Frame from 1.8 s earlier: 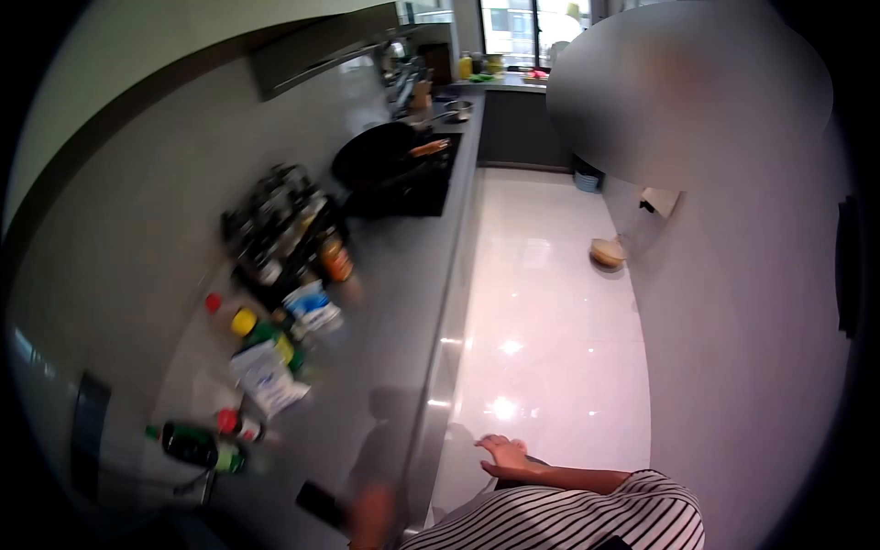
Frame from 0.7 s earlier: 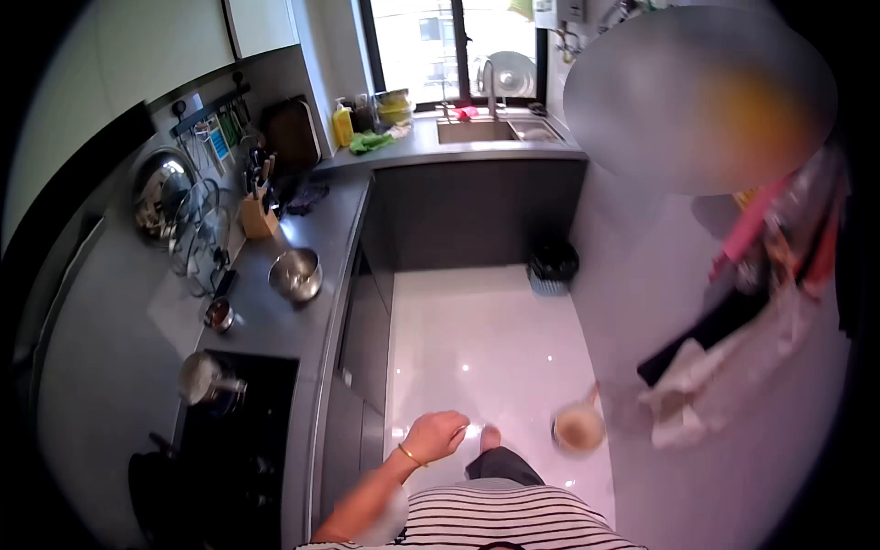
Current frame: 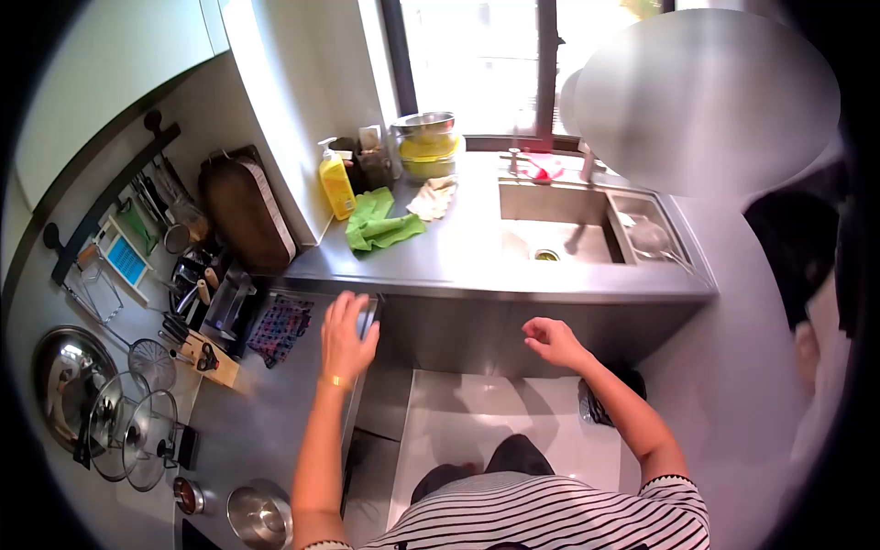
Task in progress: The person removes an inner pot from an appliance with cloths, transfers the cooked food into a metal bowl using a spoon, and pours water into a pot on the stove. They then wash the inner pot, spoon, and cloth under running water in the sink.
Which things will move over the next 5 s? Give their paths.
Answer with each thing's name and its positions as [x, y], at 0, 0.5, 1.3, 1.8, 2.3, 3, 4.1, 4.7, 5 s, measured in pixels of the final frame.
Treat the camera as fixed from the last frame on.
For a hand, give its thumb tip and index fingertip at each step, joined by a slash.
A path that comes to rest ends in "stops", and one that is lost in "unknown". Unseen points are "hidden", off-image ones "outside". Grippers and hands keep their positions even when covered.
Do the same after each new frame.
green cloth: [378, 223] [397, 260] outside hidden hidden hidden hidden hidden hidden
off-white cloth: [433, 198] [431, 243] [366, 533] hidden hidden hidden hidden hidden hidden
left hand: [374, 330]/[365, 304] [406, 276]/[383, 259] outside unknown
right hand: [525, 344]/[525, 334] [439, 256]/[436, 234] [360, 483]/[352, 487] unknown

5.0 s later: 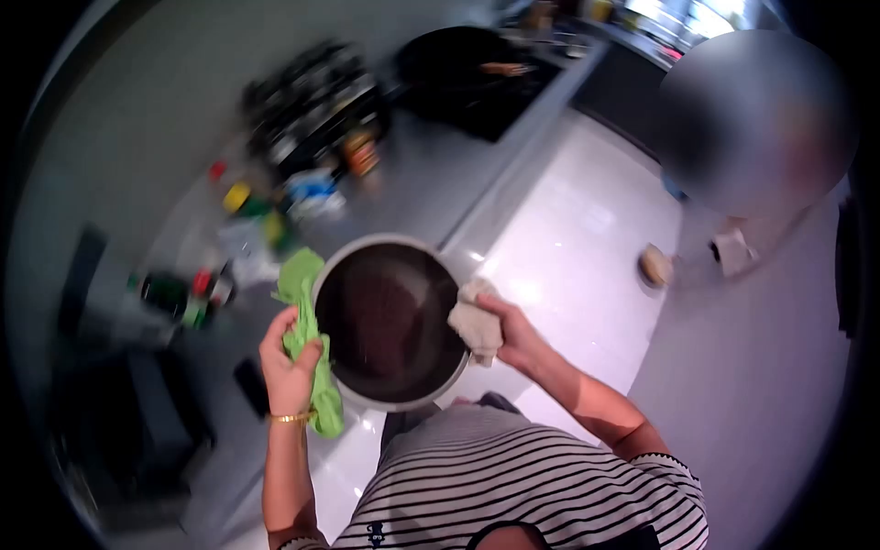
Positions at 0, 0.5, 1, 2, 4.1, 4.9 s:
green cloth: [308, 337] [576, 190] [655, 152] [644, 53] [621, 32] [621, 32]
off-white cloth: [476, 322] [661, 234] [704, 184] [684, 56] [662, 34] [662, 34]
dark inner cooker pot: [390, 323] [623, 210] [682, 167] [667, 51] [647, 35] [647, 35]
large steel bowl: hidden [639, 14] [639, 14] [639, 14] [645, 12] outside
smaller steel bowl: [572, 48] [572, 48] [572, 48] [572, 48] [572, 48] [591, 32]
left hand: [312, 333]/[301, 299] [596, 177]/[595, 165] [666, 140]/[664, 136] [650, 43]/[647, 43] [593, 42]/[592, 44] [616, 27]/[612, 29]
right hand: [491, 280]/[468, 282] [650, 239]/[650, 237] [695, 190]/[699, 190] [684, 58]/[681, 58] [646, 15]/[646, 15] [650, 6]/[650, 4]

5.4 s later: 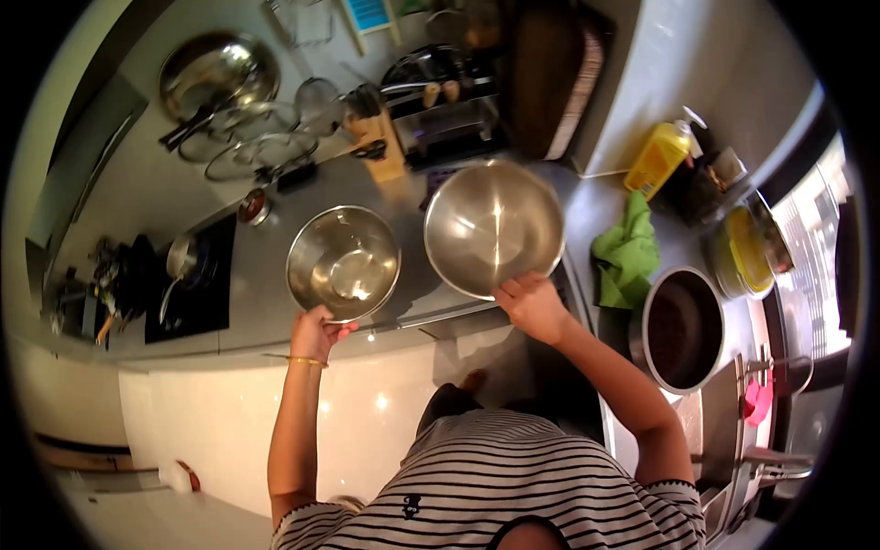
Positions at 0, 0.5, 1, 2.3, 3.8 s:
large steel bowl: [494, 228] [366, 267] [339, 259] [370, 276] [754, 455]
smaller steel bowl: [344, 263] [349, 240] [334, 245] [304, 231] [702, 483]
left hand: [327, 312]/[337, 304] [305, 282]/[284, 265] [296, 279]/[269, 261] [302, 257]/[283, 237] [728, 435]/[743, 439]
right hand: [511, 303]/[507, 295] [418, 306]/[409, 304] [385, 295]/[373, 292] [426, 331]/[423, 320] [713, 520]/[721, 516]

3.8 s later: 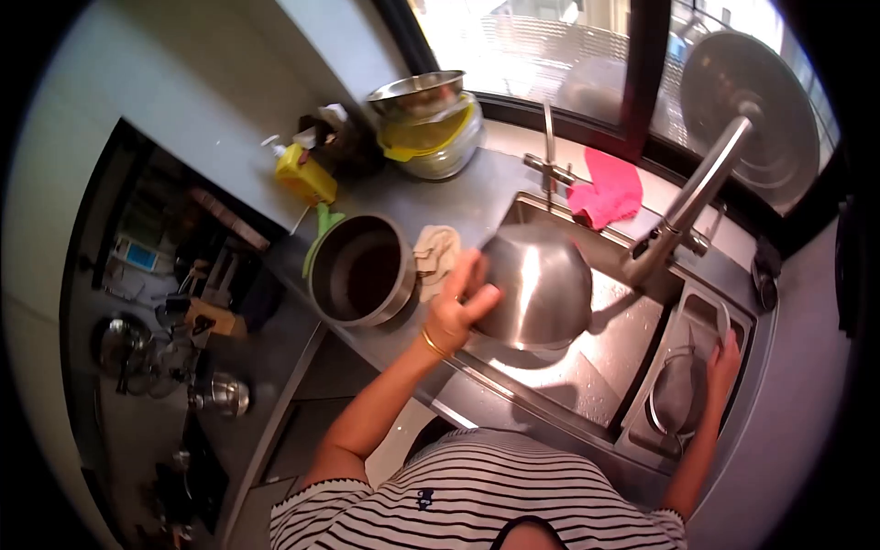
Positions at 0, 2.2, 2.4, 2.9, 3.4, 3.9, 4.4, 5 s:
large steel bowl: [531, 286] [409, 336] [481, 436] [549, 523] [529, 486] [526, 471] [537, 424] [472, 347]
white rice spoon: [723, 319] hidden hidden [347, 246] stops
brown paper towel: hidden hidden hidden outside [512, 482] [494, 461] [494, 423] [417, 374]
left hand: [483, 297]/[490, 286] [369, 354]/[375, 348] [433, 445]/[450, 417] [494, 517]/[534, 482] [479, 455]/[512, 438] [472, 440]/[501, 423] [473, 408]/[498, 367] [415, 359]/[428, 322]

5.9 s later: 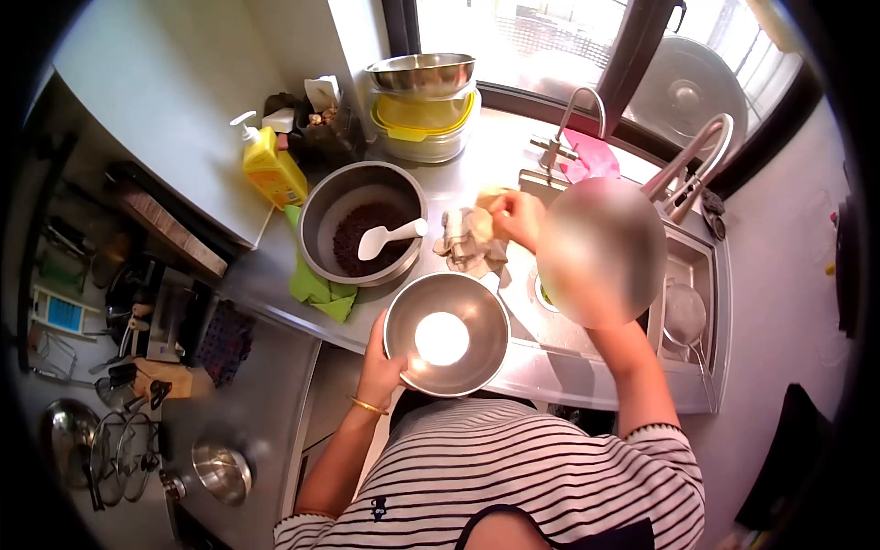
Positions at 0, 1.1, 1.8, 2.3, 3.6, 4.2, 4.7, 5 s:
off-white cloth: [465, 245] [465, 245] [459, 211] [416, 179] [380, 157] [414, 185] [412, 202] [411, 207]
large steel bowl: [447, 334] [438, 296] stops
white rice spoon: [388, 236] [350, 229] [353, 231] [357, 230] [364, 207] [370, 219] [366, 222] [337, 231]
brown paper towel: [485, 216] [461, 184] [468, 190] [474, 195] stops
left hand: [407, 360]/[393, 309] [331, 233]/[331, 224] [325, 239]/[326, 240] [332, 243]/[332, 242] [332, 226]/[330, 223] [344, 237]/[342, 234] [371, 242]/[370, 241] [339, 248]/[334, 243]
right hand: [504, 213]/[503, 211] [470, 208]/[474, 205] [452, 165]/[463, 169] [408, 160]/[417, 176] [383, 166]/[395, 160] [408, 190]/[415, 191] [403, 201]/[410, 213] [404, 206]/[405, 212]

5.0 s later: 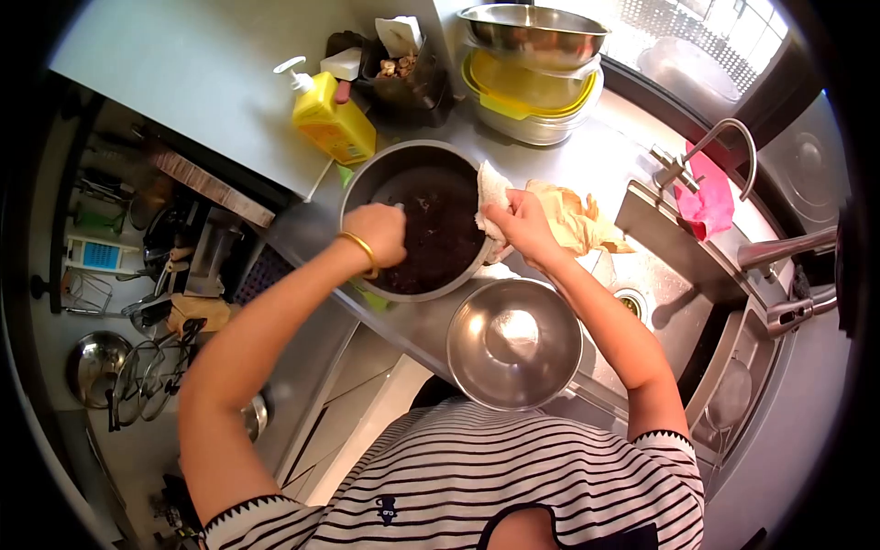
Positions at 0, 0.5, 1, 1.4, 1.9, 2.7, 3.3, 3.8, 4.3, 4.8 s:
off-white cloth: [492, 201] [491, 198] [486, 197] [493, 181] [491, 184] [490, 176] [486, 165] [482, 169] [487, 156] [489, 164]
dark inner cooker pot: [418, 220] [415, 206] [411, 205] [416, 207] [414, 208] [414, 202] [410, 189] [408, 193] [416, 191] [416, 194]
white rice spoon: [399, 208] [412, 218] [432, 189] [428, 228] [425, 203] [436, 222] [407, 191] [434, 191] [435, 226] [447, 209]
left hand: [393, 242]/[388, 233] [389, 240]/[385, 235] [390, 218]/[398, 206] [382, 236]/[386, 232] [404, 220]/[402, 224] [398, 227]/[398, 224] [381, 205]/[380, 203] [419, 200]/[419, 209] [392, 236]/[394, 233] [411, 220]/[422, 208]
right hand: [483, 207]/[482, 213] [481, 204]/[482, 210] [475, 205]/[479, 212] [482, 190]/[491, 199] [480, 194]/[496, 206] [482, 186]/[496, 194] [479, 175]/[493, 182] [476, 180]/[488, 186] [483, 162]/[491, 165] [481, 166]/[480, 174]

